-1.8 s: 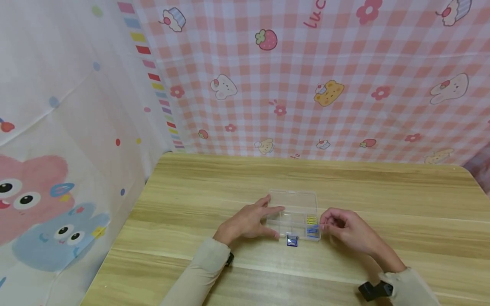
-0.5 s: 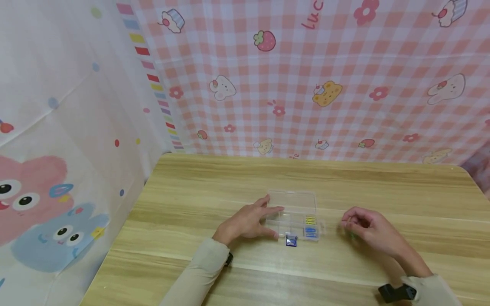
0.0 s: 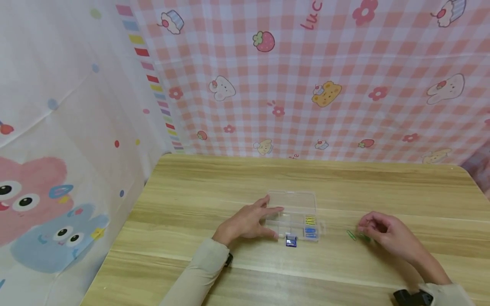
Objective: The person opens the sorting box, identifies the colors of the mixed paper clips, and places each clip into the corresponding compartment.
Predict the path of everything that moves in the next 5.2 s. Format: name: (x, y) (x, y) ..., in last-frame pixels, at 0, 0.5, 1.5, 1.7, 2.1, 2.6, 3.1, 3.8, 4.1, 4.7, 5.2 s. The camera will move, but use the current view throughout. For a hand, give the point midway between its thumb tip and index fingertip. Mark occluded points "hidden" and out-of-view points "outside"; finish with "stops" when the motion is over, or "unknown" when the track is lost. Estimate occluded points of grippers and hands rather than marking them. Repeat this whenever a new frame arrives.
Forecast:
green paper clip: (364, 238) (364, 236) (363, 236) (362, 236) (361, 237) (363, 235) (356, 230) (346, 221) (338, 217) (325, 215) (311, 214)
right hand: (352, 224) (356, 231) (357, 233) (357, 233) (357, 234) (356, 231) (351, 225) (340, 218) (335, 216) (322, 212) (309, 211)

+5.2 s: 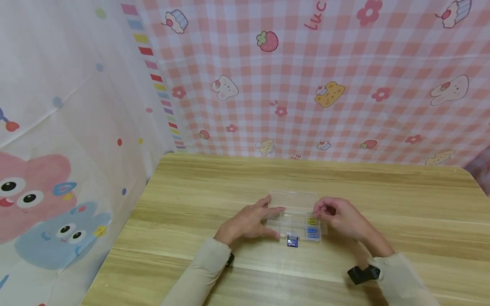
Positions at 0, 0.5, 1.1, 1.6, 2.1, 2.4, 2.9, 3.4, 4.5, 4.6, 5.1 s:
green paper clip: (312, 214) (305, 214) (301, 213) (296, 218) stops
green paper clip: (354, 236) (354, 236) (354, 236) (354, 236) (354, 236) (353, 235) (353, 234) (351, 233) (350, 232) (348, 231) (332, 223)
right hand: (311, 212) (304, 212) (301, 212) (314, 214) (337, 221) (343, 227) (345, 230) (345, 232) (343, 230) (341, 229) (327, 220)

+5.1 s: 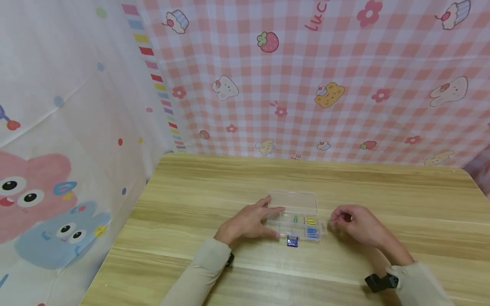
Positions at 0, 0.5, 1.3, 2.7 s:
green paper clip: (332, 224) (317, 216) (306, 215) hidden
right hand: (327, 220) (314, 215) (305, 212) unknown

